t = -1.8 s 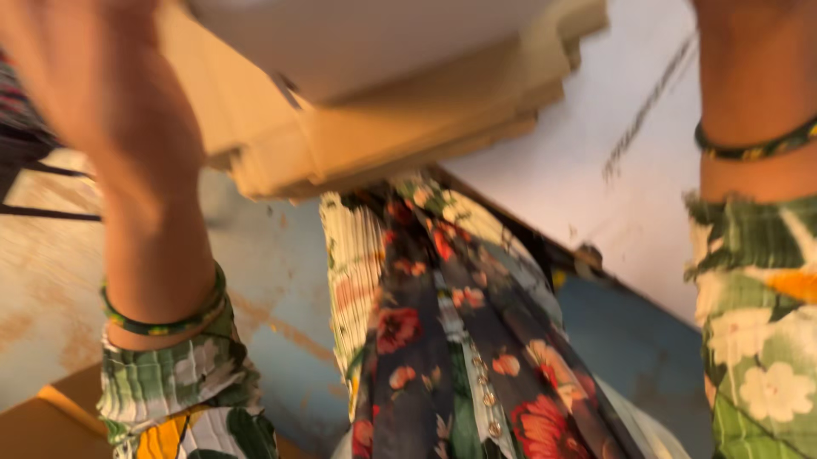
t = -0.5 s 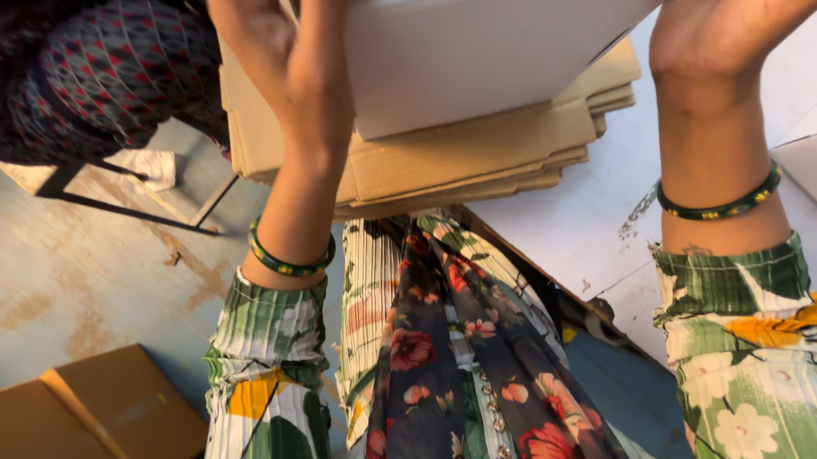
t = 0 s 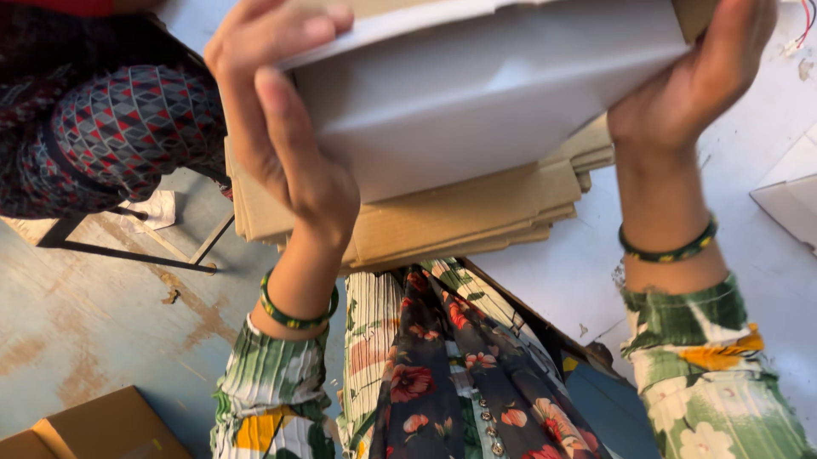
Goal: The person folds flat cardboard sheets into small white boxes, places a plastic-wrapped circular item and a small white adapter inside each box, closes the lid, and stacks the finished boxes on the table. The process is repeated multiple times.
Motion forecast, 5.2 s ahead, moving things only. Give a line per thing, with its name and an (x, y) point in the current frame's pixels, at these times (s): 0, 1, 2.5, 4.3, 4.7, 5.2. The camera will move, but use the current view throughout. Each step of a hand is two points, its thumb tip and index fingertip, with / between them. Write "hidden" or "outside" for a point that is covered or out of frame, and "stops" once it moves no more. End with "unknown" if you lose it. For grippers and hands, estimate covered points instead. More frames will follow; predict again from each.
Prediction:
closed white cardboard box: (479, 96) (478, 92) (561, 183) hidden outside outside
brown and white foldable cardboard box: (434, 210) (434, 210) (434, 210) (407, 111) (409, 120) (413, 111)
left hand: (266, 85)/(313, 43) outside (351, 52)/(326, 77) (363, 227)/(359, 235) (306, 266)/(291, 257) (336, 279)/(295, 249)

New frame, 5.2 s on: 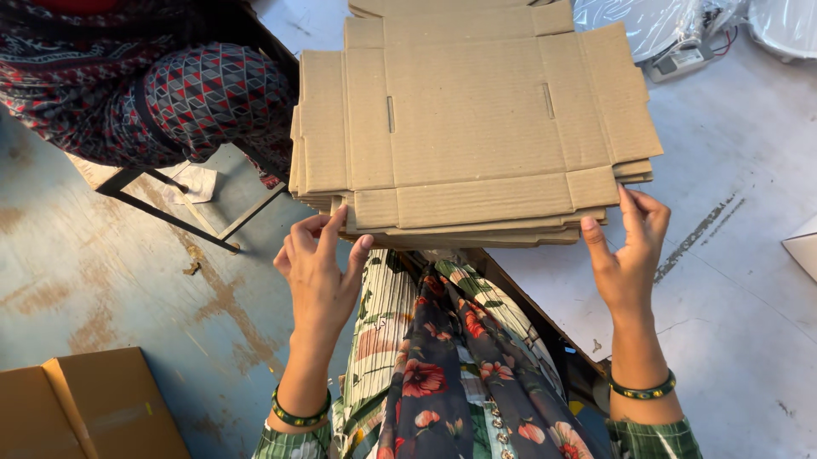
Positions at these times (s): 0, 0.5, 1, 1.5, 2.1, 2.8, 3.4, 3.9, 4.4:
brown and white foldable cardboard box: (466, 108) (464, 113) (460, 122) (462, 118) (463, 125) (480, 175) (472, 167) (475, 153) (479, 152)
left hand: (372, 243)/(340, 210) (372, 242)/(343, 211) (397, 247)/(389, 226) (420, 245)/(421, 223) (421, 229)/(422, 215) (436, 245)/(430, 245) (368, 97)/(358, 79) (414, 85)/(421, 82) (405, 98)/(415, 102)
right hand: (581, 220)/(614, 186) (585, 223)/(605, 204) (548, 233)/(563, 222) (504, 251)/(519, 220) (531, 230)/(538, 204) (534, 252)/(544, 254) (566, 137)/(590, 101) (551, 114)/(584, 74) (574, 105)/(581, 76)

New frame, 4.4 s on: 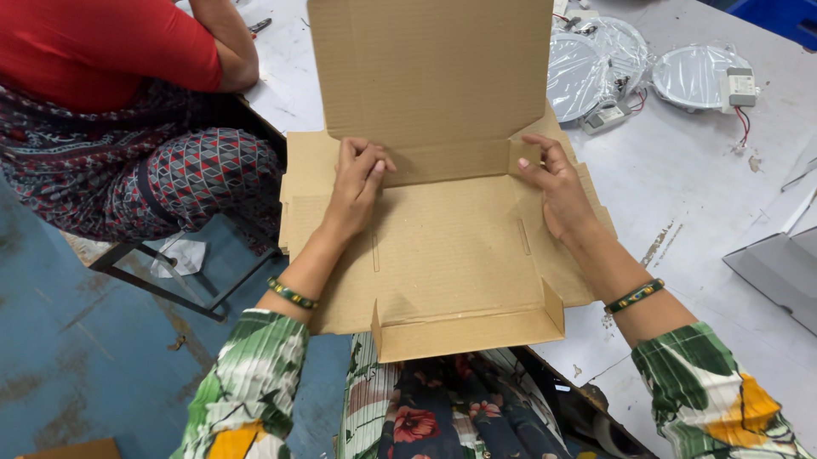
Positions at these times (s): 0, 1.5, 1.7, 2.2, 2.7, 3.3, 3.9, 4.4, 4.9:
brown and white foldable cardboard box: (447, 204) (454, 202) (438, 188) (442, 191) (444, 197) (450, 191) stops
left hand: (378, 163)/(387, 166) (356, 138)/(366, 134) (342, 132)/(354, 133) (354, 157)/(360, 169) (355, 156)/(363, 167) (364, 154)/(372, 164) (359, 152)/(364, 159) (351, 146)/(360, 144) (359, 150)/(367, 160)
right hand: (522, 160)/(526, 136) (561, 301)/(605, 244) (557, 251)/(593, 142) (574, 265)/(544, 154) (583, 256)/(542, 222) (564, 250)/(538, 134) (564, 243)/(569, 149) (561, 248)/(564, 136) (536, 258)/(514, 160)

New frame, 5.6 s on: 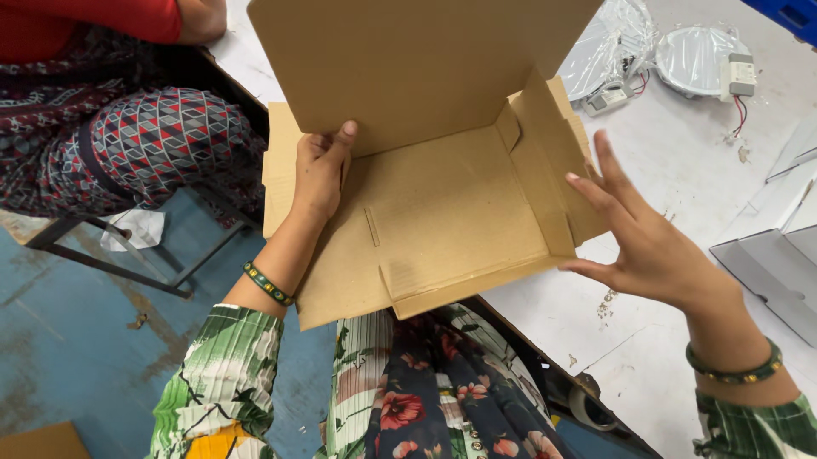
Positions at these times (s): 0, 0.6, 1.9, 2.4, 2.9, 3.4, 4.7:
brown and white foldable cardboard box: (440, 172) (437, 167) (429, 169) (423, 166) (427, 162) (468, 145) (498, 95)
left hand: (351, 121)/(355, 136) (352, 120)/(353, 139) (352, 117)/(353, 134) (347, 118)/(348, 132) (344, 108)/(349, 114) (394, 81)/(379, 54) (398, 77)/(401, 40)
right hand: (558, 272)/(563, 178) (544, 255)/(567, 159) (522, 179)/(530, 146) (496, 167)/(505, 134) (505, 159)/(508, 136) (539, 129)/(518, 133) (549, 118)/(547, 115)

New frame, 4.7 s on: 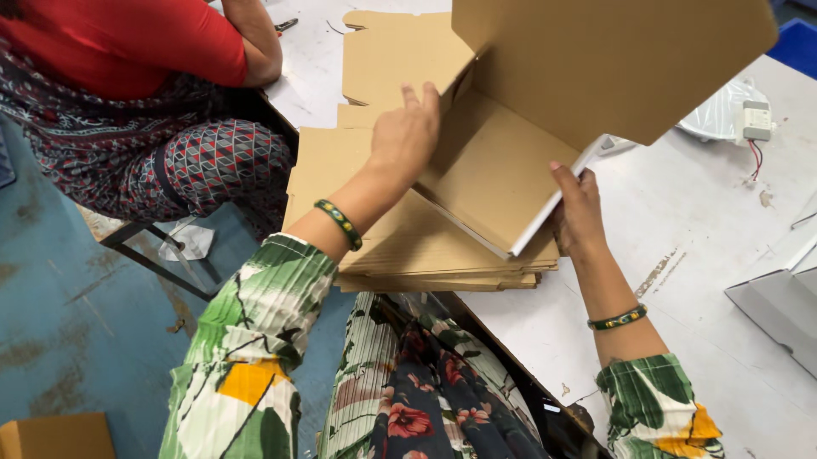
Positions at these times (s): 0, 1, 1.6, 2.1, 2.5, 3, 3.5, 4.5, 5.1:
brown and white foldable cardboard box: (511, 140) (512, 152) (509, 149) (447, 191) (446, 200) (449, 176) (453, 185) (457, 190) (455, 182)
plastic-wrapped round white light: (594, 109) (594, 109) (594, 109) (594, 109) (594, 109) (594, 109) (598, 105) (588, 134) (433, 210)
small white wired adapter: (615, 144) (615, 144) (615, 144) (615, 144) (615, 144) (615, 144) (615, 144) (609, 252) (576, 275)
left hand: (421, 122)/(425, 91) (430, 129)/(430, 115) (435, 122)/(424, 103) (390, 150)/(386, 139) (394, 146)/(383, 135) (390, 151)/(386, 138) (390, 152)/(388, 138) (387, 122)/(385, 140) (388, 123)/(379, 148)
right hand: (558, 163)/(560, 161) (556, 174)/(555, 170) (551, 176)/(552, 165) (530, 164)/(527, 166) (640, 143)/(633, 149) (634, 79)/(639, 96) (585, 102)/(593, 100) (633, 175)/(660, 166) (501, 254)/(469, 218)

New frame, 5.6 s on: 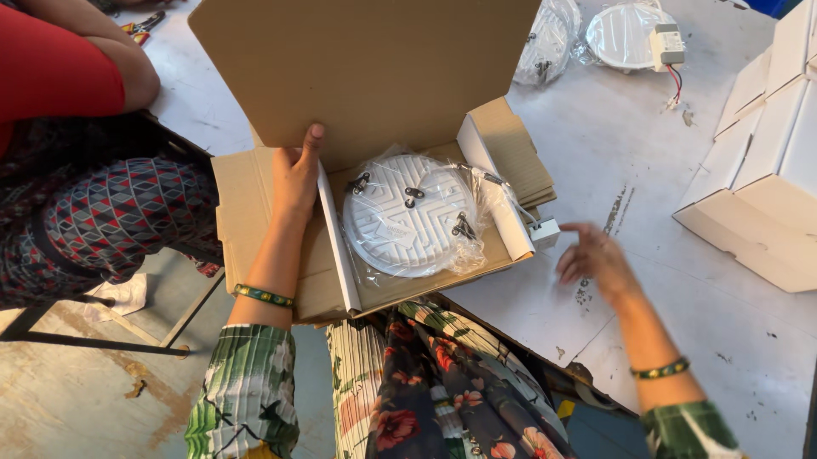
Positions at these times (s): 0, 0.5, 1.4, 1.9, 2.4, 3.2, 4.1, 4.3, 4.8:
small white wired adapter: (544, 233) (566, 226) (411, 255) (411, 270) (439, 258) (381, 235) (389, 247) (392, 257) (386, 246)
left hand: (316, 129)/(317, 123) (317, 130)/(321, 136) (329, 123)/(317, 173) (305, 156)/(290, 147) (329, 275)/(324, 265) (358, 178)/(342, 172) (441, 172)/(430, 137) (403, 211)/(375, 158) (376, 225)/(350, 192)
right hand: (579, 227)/(558, 228) (594, 211)/(585, 211) (409, 274)/(388, 242) (415, 270)/(388, 234) (483, 285)/(466, 261) (408, 276)/(397, 255) (440, 288)/(428, 254) (509, 245)/(501, 215) (571, 79)/(572, 69)

